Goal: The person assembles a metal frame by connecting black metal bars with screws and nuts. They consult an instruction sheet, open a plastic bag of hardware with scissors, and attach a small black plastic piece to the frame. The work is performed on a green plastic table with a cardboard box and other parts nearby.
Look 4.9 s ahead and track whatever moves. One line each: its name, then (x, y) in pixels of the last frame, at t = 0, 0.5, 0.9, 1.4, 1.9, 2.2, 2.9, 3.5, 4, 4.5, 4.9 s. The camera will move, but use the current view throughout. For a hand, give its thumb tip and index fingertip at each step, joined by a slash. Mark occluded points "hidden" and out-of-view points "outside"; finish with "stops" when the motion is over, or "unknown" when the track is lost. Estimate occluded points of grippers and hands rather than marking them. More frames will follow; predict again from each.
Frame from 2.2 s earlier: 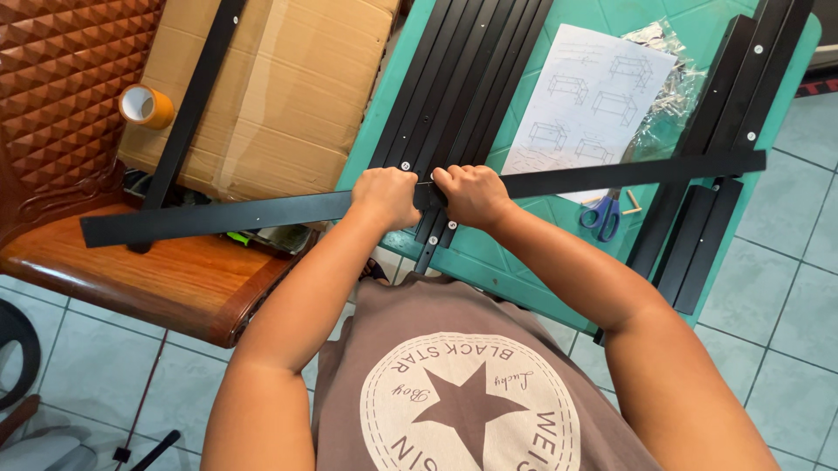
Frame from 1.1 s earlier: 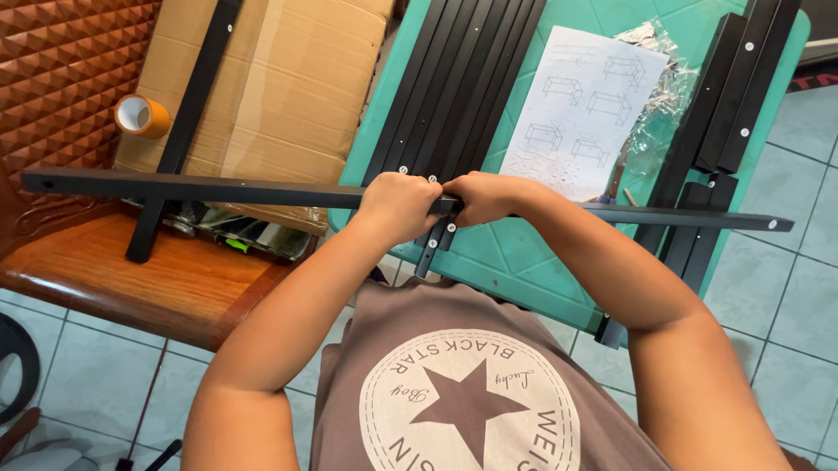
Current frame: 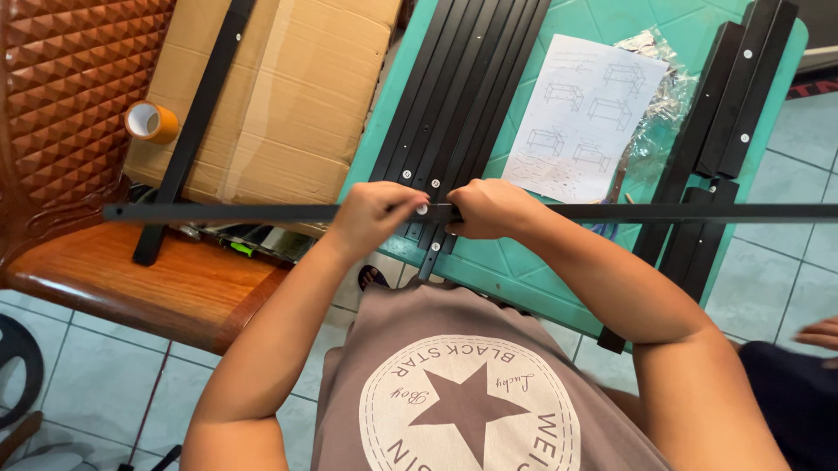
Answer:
long black metal bar: (440, 212) (420, 194) (391, 193) (383, 207) (428, 180) (446, 178) (475, 231) (506, 243) (548, 255) stops
left hand: (419, 201)/(423, 196) (432, 243)/(422, 208) (384, 211)/(390, 190) (310, 205)/(345, 197) (344, 223)/(351, 218) (420, 223)/(420, 245) (466, 245)/(481, 217) (511, 263)/(516, 232) (537, 271)/(553, 238) (548, 251)/(547, 236) (552, 247)/(553, 235)
right hand: (454, 232)/(463, 217) (426, 207)/(436, 190) (407, 205)/(405, 189) (407, 209)/(396, 196) (448, 183)/(432, 166) (469, 196)/(458, 174) (493, 263)/(498, 263) (558, 281)/(577, 252) (599, 289)/(605, 255) (596, 267)/(597, 254) (598, 264)/(599, 254)

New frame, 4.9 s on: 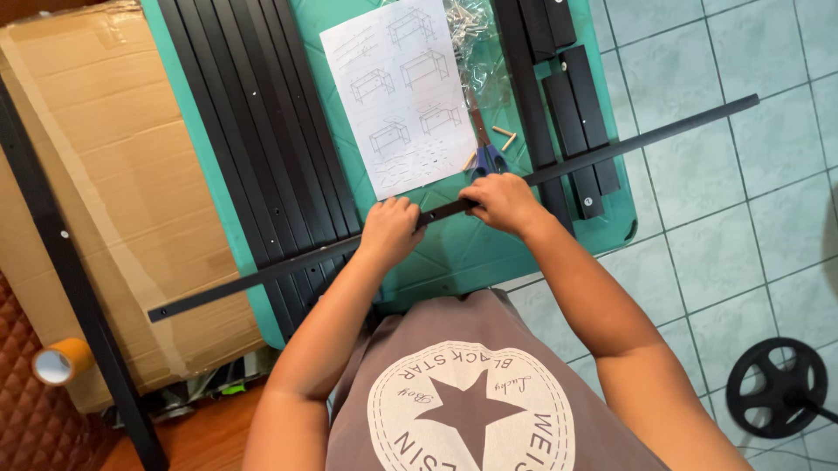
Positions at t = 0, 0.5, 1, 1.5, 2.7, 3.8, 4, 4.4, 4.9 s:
long black metal bar: (433, 215) (437, 213) (398, 224) stops
white instruction sheet: (399, 97) (399, 97) (399, 97) (353, 91) (243, 92) (229, 92) (253, 97) (278, 89) (274, 91)
clear bag with hex key: hidden hidden hidden hidden (343, 78) (339, 71) (345, 52) (335, 74) (335, 74)
left hand: (422, 229)/(412, 221) (420, 219)/(415, 207) (370, 160)/(364, 160) (321, 109)/(283, 90) (217, 121)/(175, 97) (209, 127)/(159, 101) (229, 126)/(186, 101) (253, 116)/(211, 88) (281, 139)/(223, 110)
right hand: (470, 211)/(464, 201) (466, 206)/(461, 186) (444, 130)/(447, 126) (409, 85)/(409, 65) (382, 174)/(370, 165) (344, 104)/(343, 92) (358, 81)/(360, 77) (363, 114)/(360, 105) (355, 159)/(326, 141)

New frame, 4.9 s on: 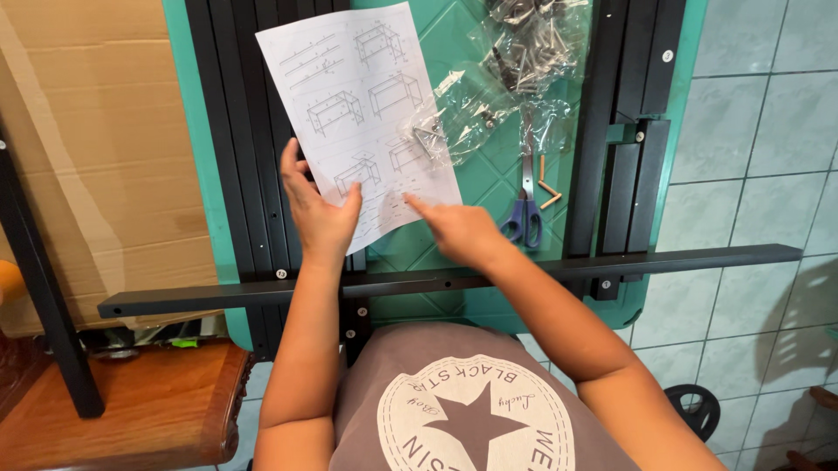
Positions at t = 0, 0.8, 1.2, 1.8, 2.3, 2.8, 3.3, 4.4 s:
left hand: (356, 187)/(292, 143) (348, 196)/(297, 159) (351, 198)/(303, 160) (352, 201)/(299, 161) (353, 201)/(299, 162) (355, 203)/(302, 163) (354, 204)/(303, 164) (347, 205)/(299, 169)
right hand: (435, 225)/(406, 196) (436, 247)/(395, 210) (435, 248)/(396, 206) (430, 246)/(397, 205) (430, 250)/(398, 206) (427, 248)/(399, 205) (428, 249)/(398, 205) (428, 233)/(409, 199)

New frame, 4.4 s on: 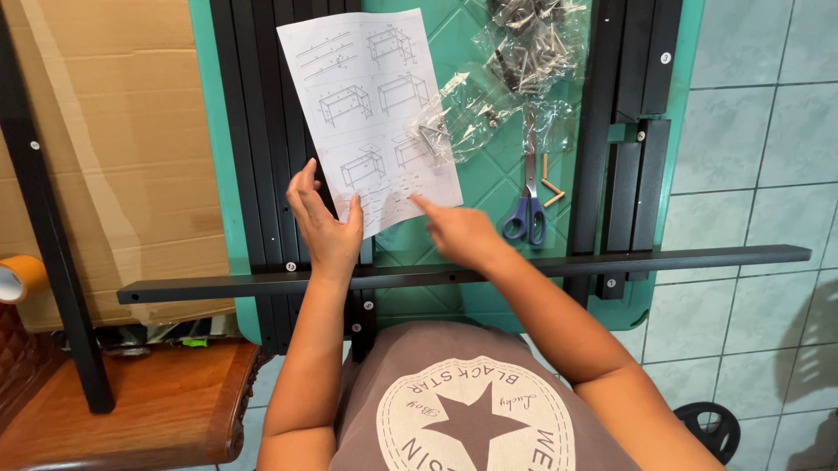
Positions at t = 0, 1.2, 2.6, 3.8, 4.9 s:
white instruction sheet: (371, 120) (352, 129) stops
clear bag with a few screws: hidden hidden (482, 133) (453, 147) (476, 188)
clear bag with hex key: (445, 120) (470, 106) (419, 18) stops
clear bag of many long screws: (537, 58) (528, 63) (536, 57) (529, 80) (529, 80)
clear bag of black plastic pieces: (524, 12) (524, 12) outside outside outside
left hand: (355, 198)/(310, 161) (472, 149)/(477, 112) (491, 57)/outside (441, 167)/(430, 166) (462, 216)/(468, 185)
right hand: (432, 228)/(414, 194) (530, 69)/(542, 51) (554, 87)/(558, 77) (588, 104)/(596, 85) (504, 234)/(505, 213)

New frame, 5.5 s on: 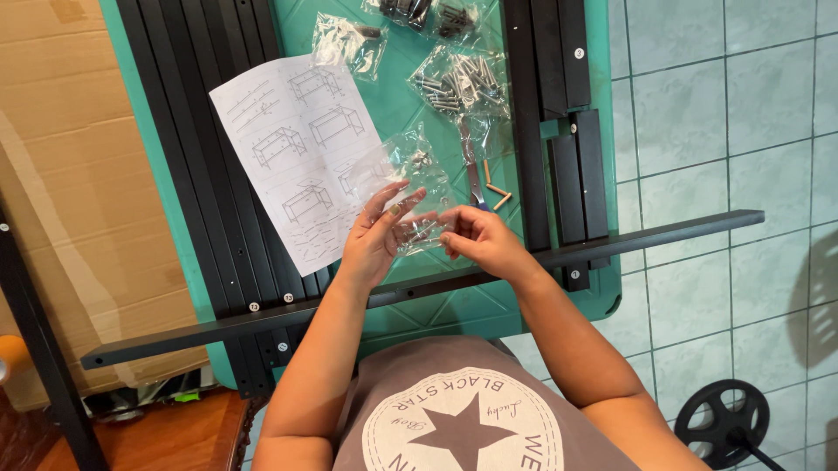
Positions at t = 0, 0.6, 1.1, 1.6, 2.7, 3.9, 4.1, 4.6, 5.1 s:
blue-handled scissors: (477, 194) (477, 194) (480, 204) (503, 223) (470, 239) (472, 227) (474, 216) (468, 187) (475, 195)
clear bag with a few screws: (410, 199) (375, 198) (406, 210) (389, 205) (405, 205) (423, 211) (430, 203) (431, 225) (438, 225)
left hand: (392, 210)/(404, 183) (352, 204)/(355, 178) (399, 229)/(393, 202) (363, 206)/(377, 185) (385, 207)/(393, 175) (418, 194)/(423, 152) (418, 182)/(423, 157) (409, 221)/(421, 220) (433, 232)/(431, 216)
right hand: (444, 237)/(437, 222) (490, 202)/(496, 199) (478, 232)/(491, 216) (516, 263)/(502, 223) (494, 280)/(472, 245) (472, 260)/(473, 236) (471, 244)/(474, 224) (463, 213)/(472, 187) (472, 221)/(472, 205)

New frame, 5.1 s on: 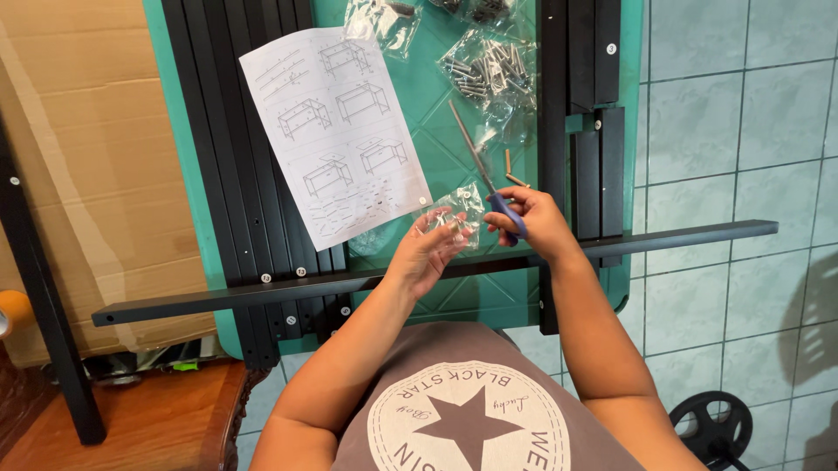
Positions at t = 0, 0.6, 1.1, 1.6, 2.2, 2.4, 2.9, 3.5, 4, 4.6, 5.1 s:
blue-handled scissors: (492, 192) (512, 188) (511, 187) (508, 186) (495, 188) (512, 189) (535, 199) (526, 197) (551, 191) (552, 188) (567, 187)
clear bag with a few screws: (452, 218) (461, 230) (463, 229) (458, 228) (460, 226) (465, 228) (478, 220) (488, 229) (484, 219) (481, 208) (397, 198)
left hand: (449, 225)/(447, 209) (465, 237)/(463, 221) (443, 219)/(460, 210) (453, 236)/(458, 220) (449, 231)/(458, 212) (467, 246)/(469, 220) (466, 223)/(474, 209) (477, 237)/(476, 236) (482, 232)/(471, 203) (483, 239)/(458, 183) (404, 217)/(382, 176)
right hand: (488, 218)/(488, 201) (500, 227)/(504, 187) (496, 213)/(504, 180) (491, 215)/(501, 179) (485, 229)/(492, 184) (498, 225)/(506, 185) (516, 226)/(531, 189) (510, 228)/(525, 190) (519, 215)/(542, 186) (523, 216)/(542, 187) (549, 210)/(565, 182)

